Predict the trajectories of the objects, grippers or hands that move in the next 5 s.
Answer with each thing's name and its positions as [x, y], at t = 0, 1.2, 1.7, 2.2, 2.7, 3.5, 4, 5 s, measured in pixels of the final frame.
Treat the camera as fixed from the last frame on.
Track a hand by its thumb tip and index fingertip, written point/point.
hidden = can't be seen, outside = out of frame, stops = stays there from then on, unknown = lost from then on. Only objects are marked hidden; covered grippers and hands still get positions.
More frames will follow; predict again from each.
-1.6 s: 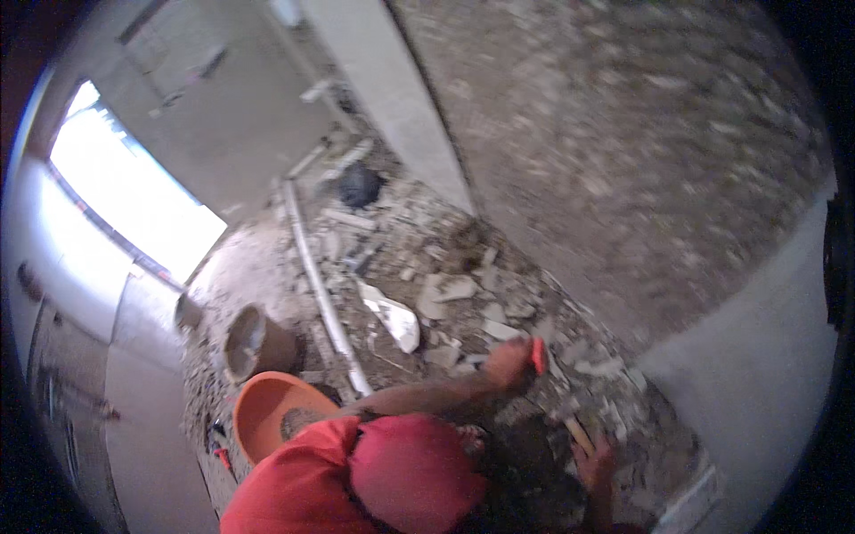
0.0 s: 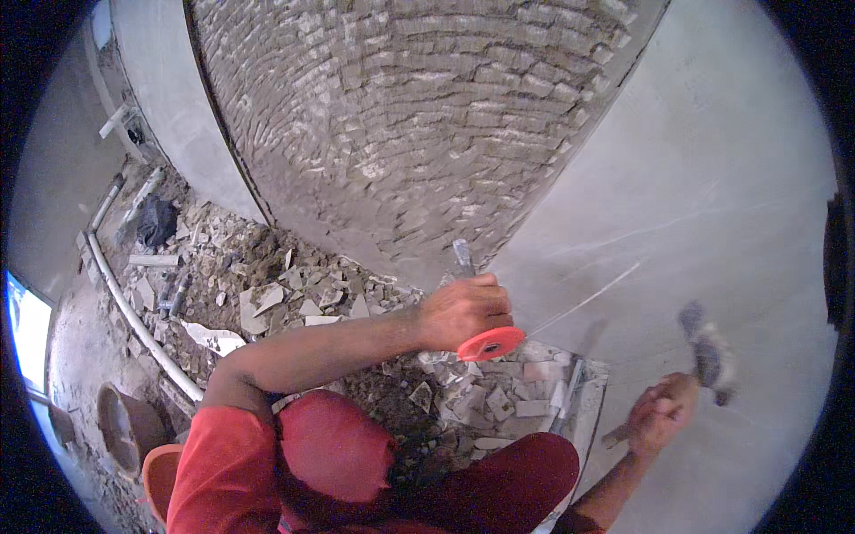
chisel with orange hand guard: [480, 310] [316, 330] [314, 322] [317, 316] [318, 315] [315, 319] [310, 316] [307, 315]
wooden-handled hammer: [679, 387] [386, 480] [371, 436] [398, 428] [402, 462] [390, 437] [431, 452] [346, 421]
left hand: [492, 340]/[497, 330] [344, 355]/[333, 338] [349, 343]/[337, 327] [353, 327]/[342, 310] [355, 330]/[343, 312] [350, 337]/[338, 318] [344, 331]/[332, 312] [343, 332]/[327, 312]
right hand: [669, 399]/[675, 379] [350, 464]/[354, 457] [348, 443]/[365, 448] [379, 430]/[380, 440] [380, 458]/[371, 460] [351, 444]/[364, 445] [411, 459]/[404, 447] [337, 436]/[348, 432]

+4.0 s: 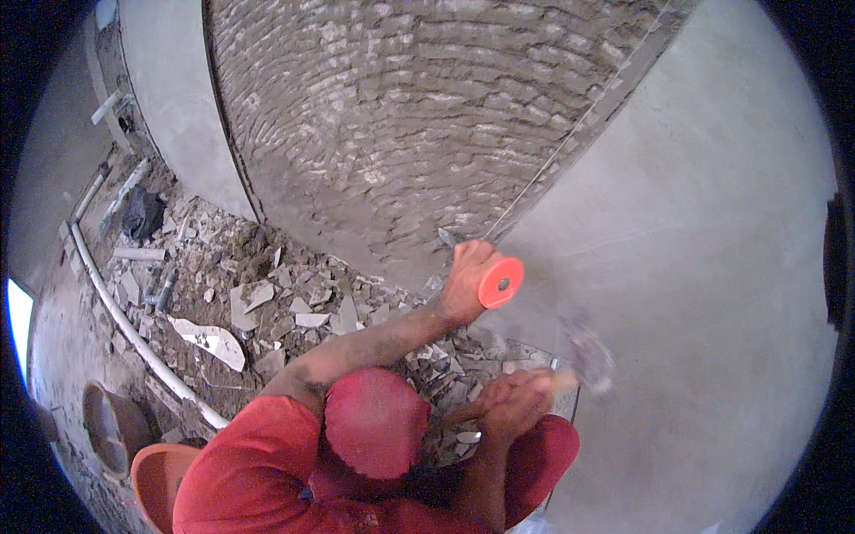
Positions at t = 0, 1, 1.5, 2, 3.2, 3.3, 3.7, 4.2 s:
chisel with orange hand guard: [480, 267] [474, 266] [474, 264] [476, 263] [465, 263] [465, 264] [461, 262] [459, 259]
wooden-handled hammer: [550, 383] [503, 351] [501, 354] [513, 351] [508, 349] [516, 355] [517, 356] [540, 367]
left hand: [506, 283]/[505, 266] [501, 284]/[498, 266] [500, 281]/[500, 262] [501, 276]/[499, 259] [494, 281]/[491, 263] [493, 280]/[490, 263] [488, 278]/[485, 262] [488, 272]/[485, 256]
right hand: [538, 388]/[524, 383] [500, 362]/[494, 364] [482, 358]/[487, 367] [510, 350]/[493, 360] [493, 347]/[494, 356] [492, 354]/[499, 358] [493, 354]/[490, 366] [531, 368]/[509, 373]

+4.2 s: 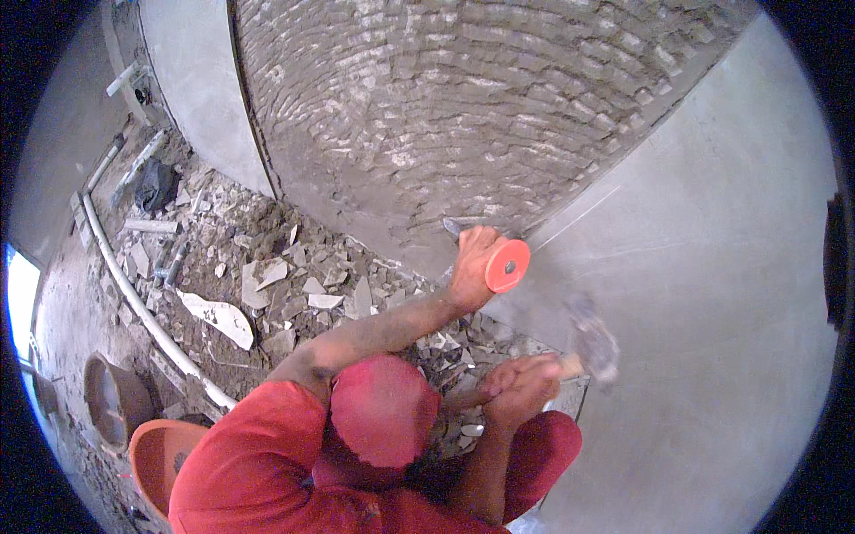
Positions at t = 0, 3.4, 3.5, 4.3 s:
chisel with orange hand guard: [484, 251] [504, 250] stops
wooden-handled hammer: [557, 370] [555, 400] [543, 383] [565, 394]
left hand: [512, 267]/[511, 251] [533, 270]/[531, 251] stops
right hand: [548, 370]/[525, 372] [549, 377]/[527, 376] [532, 360]/[515, 367] [556, 374]/[530, 371]

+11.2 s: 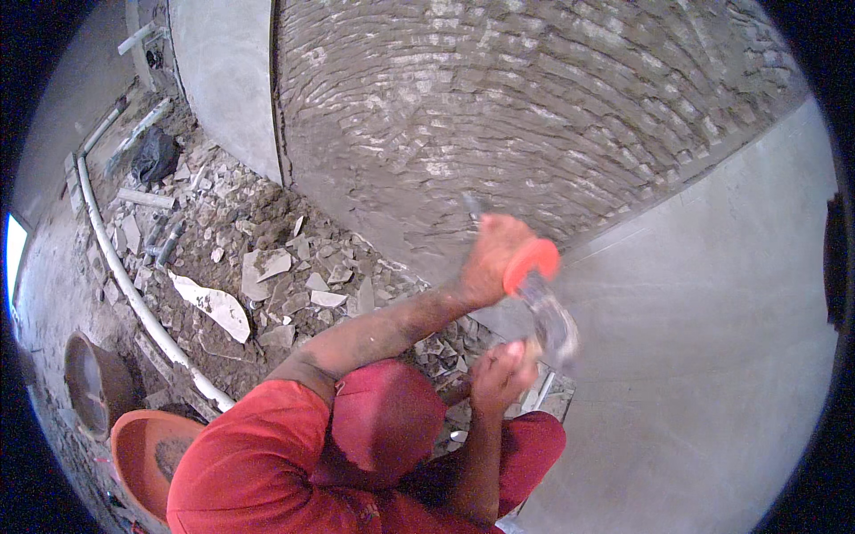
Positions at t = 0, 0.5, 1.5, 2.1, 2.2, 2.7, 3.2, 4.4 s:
chisel with orange hand guard: [508, 244] [475, 235] [479, 276] [493, 344] [494, 346] [474, 343] [542, 258] [599, 201]
wooden-handled hammer: [528, 354] [504, 339] [530, 375] [526, 365] [530, 366] [535, 365] [561, 381] [598, 382]
left hand: [531, 268]/[536, 250] [504, 254]/[502, 239] [472, 299]/[485, 275] [490, 356]/[504, 342] [490, 362]/[505, 349] [490, 321]/[481, 348] [556, 248]/[550, 246] [614, 169]/[604, 189]
right hand: [525, 371]/[520, 370] [495, 334]/[484, 349] [522, 359]/[512, 374] [512, 353]/[505, 355] [515, 354]/[510, 356] [515, 357]/[510, 361] [543, 376]/[535, 363] [595, 363]/[568, 352]

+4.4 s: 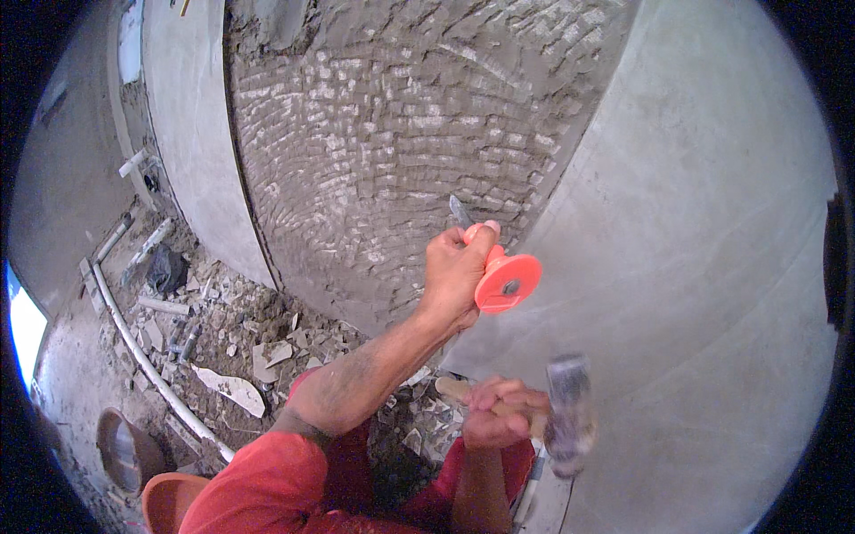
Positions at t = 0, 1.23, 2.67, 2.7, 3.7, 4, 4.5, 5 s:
chisel with orange hand guard: [486, 255] [499, 242] [545, 252] [546, 252] [527, 239] [546, 244] [550, 232] [558, 223]
wooden-handled hammer: [532, 417] [581, 417] [615, 448] [614, 446] [579, 361] [608, 396] [601, 379] [617, 385]
left hand: [491, 222]/[491, 242] [504, 213]/[504, 233] [552, 221]/[549, 238] [553, 220]/[550, 238] [534, 217]/[524, 235] [556, 220]/[548, 239] [556, 204]/[550, 221] [558, 198]/[555, 218]
right hand: [517, 399]/[499, 395] [589, 436]/[568, 400] [626, 462]/[600, 424] [624, 454]/[597, 419] [582, 350]/[556, 366] [621, 403]/[585, 400] [596, 375]/[576, 375] [621, 353]/[585, 366]

